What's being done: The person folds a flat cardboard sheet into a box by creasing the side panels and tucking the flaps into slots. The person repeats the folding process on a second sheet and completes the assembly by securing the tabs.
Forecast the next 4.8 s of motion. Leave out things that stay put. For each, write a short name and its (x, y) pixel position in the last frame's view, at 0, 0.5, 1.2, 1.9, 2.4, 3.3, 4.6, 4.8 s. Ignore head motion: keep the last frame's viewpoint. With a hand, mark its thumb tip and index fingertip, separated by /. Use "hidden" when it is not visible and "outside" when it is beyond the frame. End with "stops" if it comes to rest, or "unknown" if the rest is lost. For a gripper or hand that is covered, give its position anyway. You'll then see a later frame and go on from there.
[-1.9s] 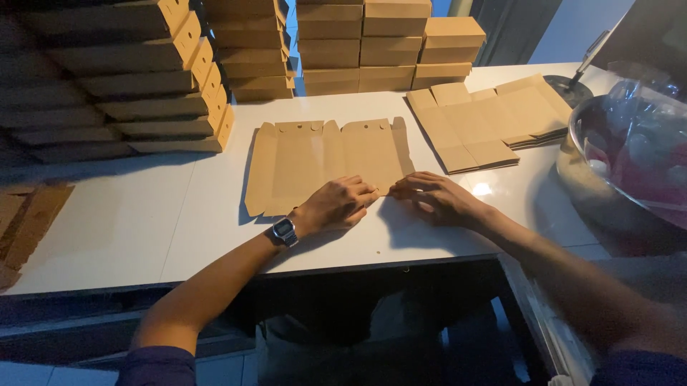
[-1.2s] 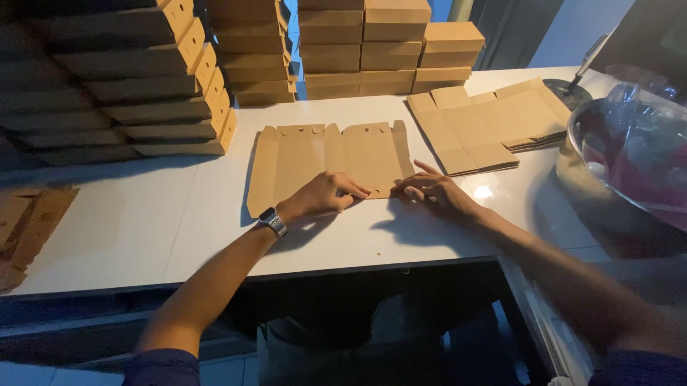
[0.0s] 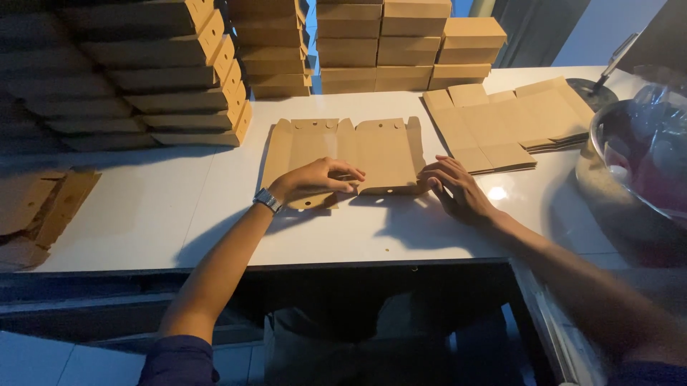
brown die-cut cardboard box blank: (346, 157) (346, 156) (346, 157) (354, 153) (360, 155) stops
left hand: (352, 195)/(364, 182) (352, 191)/(353, 183) (355, 195)/(360, 183) (360, 183)/(364, 178) (339, 213)/(348, 165) (339, 175)/(337, 180) (359, 217)/(352, 182) (324, 221)/(332, 182)
right hand: (428, 181)/(420, 180) (428, 180)/(423, 178) (427, 180)/(422, 178) (424, 183)/(419, 175) (451, 152)/(435, 155) (436, 159)/(424, 165) (431, 166)/(421, 175) (431, 167)/(420, 177)

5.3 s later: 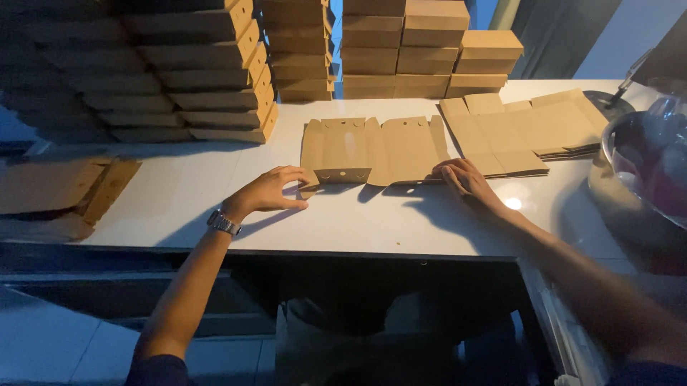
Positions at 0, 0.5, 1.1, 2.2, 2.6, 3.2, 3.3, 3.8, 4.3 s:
brown die-cut cardboard box blank: (376, 153) (374, 151) (374, 150) (374, 155) (375, 173) (370, 198) stops
left hand: (308, 209)/(307, 185) (309, 181)/(306, 183) (309, 182)/(308, 177) (327, 137)/(323, 128) (328, 165)/(318, 161) (330, 182)/(331, 149) (337, 180)/(339, 146) (352, 176)/(348, 150) (351, 176)/(347, 151)
right hand: (443, 165)/(432, 176) (443, 166)/(432, 174) (440, 165)/(431, 174) (455, 157)/(437, 173) (439, 174)/(436, 171) (444, 173)/(440, 165) (445, 177)/(443, 157) (444, 183)/(446, 150) (436, 180)/(434, 178)

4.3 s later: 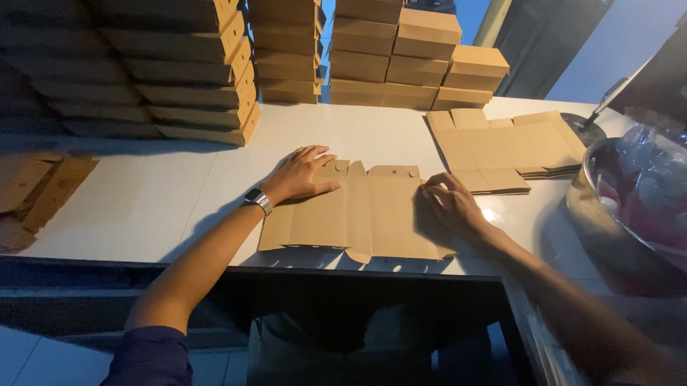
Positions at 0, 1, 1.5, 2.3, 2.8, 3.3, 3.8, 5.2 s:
brown die-cut cardboard box blank: (357, 210) (357, 210) (358, 213) (363, 223) stops
right hand: (425, 195)/(423, 192) (427, 198)/(422, 188) (427, 200)/(420, 190) (421, 209)/(425, 169) (424, 205)/(422, 190) (418, 215)/(418, 208) (409, 221)/(399, 201) (417, 223)/(400, 201)

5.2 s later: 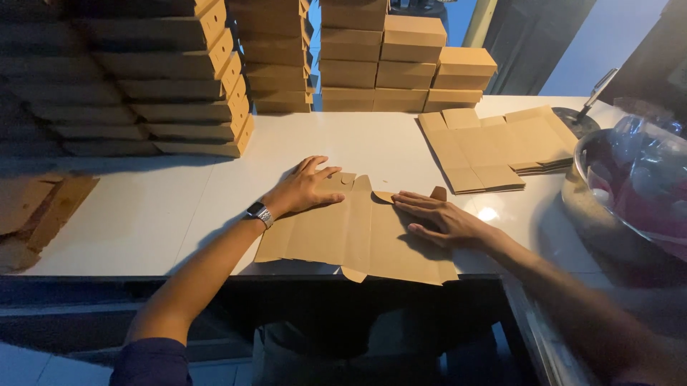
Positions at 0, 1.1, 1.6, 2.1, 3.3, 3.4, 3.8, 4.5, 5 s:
brown die-cut cardboard box blank: (357, 227) (360, 233) (359, 232) (359, 231) (349, 212) stops
left hand: (343, 199)/(338, 172) (348, 204)/(343, 174) (357, 203)/(357, 178) (356, 203)/(357, 177) (344, 192)/(343, 190) (343, 193)/(343, 194) (348, 191)/(351, 186) (342, 190)/(350, 186) (335, 188)/(352, 186)
right hand: (411, 226)/(393, 204) (398, 229)/(382, 202) (394, 235)/(378, 208) (412, 219)/(401, 210) (417, 196)/(417, 201) stops

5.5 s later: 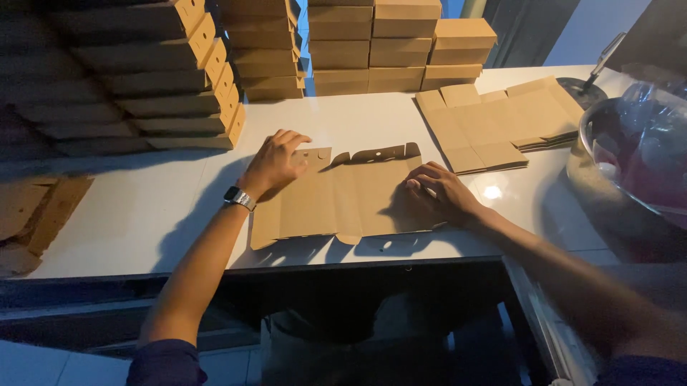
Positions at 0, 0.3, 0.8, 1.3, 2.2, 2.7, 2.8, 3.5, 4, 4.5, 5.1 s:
left hand: (307, 163)/(311, 144) (312, 170)/(304, 150) (306, 163)/(297, 155) (316, 183)/(313, 176) (298, 188)/(317, 181) (271, 178)/(286, 156) (272, 182)/(282, 152) (285, 165)/(282, 138) (287, 175)/(280, 164) (283, 171)/(277, 177) (280, 172)/(281, 175)
right hand: (409, 182)/(411, 188) (406, 186)/(407, 186) (409, 189)/(407, 187) (409, 189)/(408, 187) (410, 189)/(408, 187) (408, 188)/(406, 186) (409, 188)/(408, 186) (418, 178)/(418, 176) stops

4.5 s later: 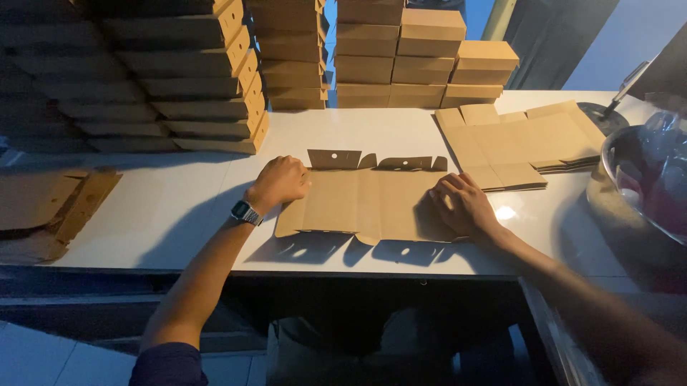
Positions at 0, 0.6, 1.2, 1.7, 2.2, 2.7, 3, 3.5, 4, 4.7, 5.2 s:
brown die-cut cardboard box blank: (368, 200) (368, 202) (369, 199) (365, 198) (370, 205) (375, 248) (379, 250) (382, 252) (363, 226) (360, 209) (375, 210)
left hand: (303, 180)/(296, 185) (299, 180)/(300, 183) (317, 186)/(314, 171) (309, 193)/(293, 162) (326, 183)/(314, 146) (370, 195)/(367, 163) (318, 173)/(294, 198) (319, 196)/(306, 194) (324, 157)/(320, 150) (325, 145)/(322, 140) (339, 156)/(332, 143)
right hand: (437, 197)/(436, 195) (434, 197)/(436, 196) (437, 195)/(440, 198) (484, 159)/(471, 159) (506, 157)/(479, 164) (476, 162)/(463, 171) (429, 204)/(430, 193) (461, 164)/(451, 183) unknown

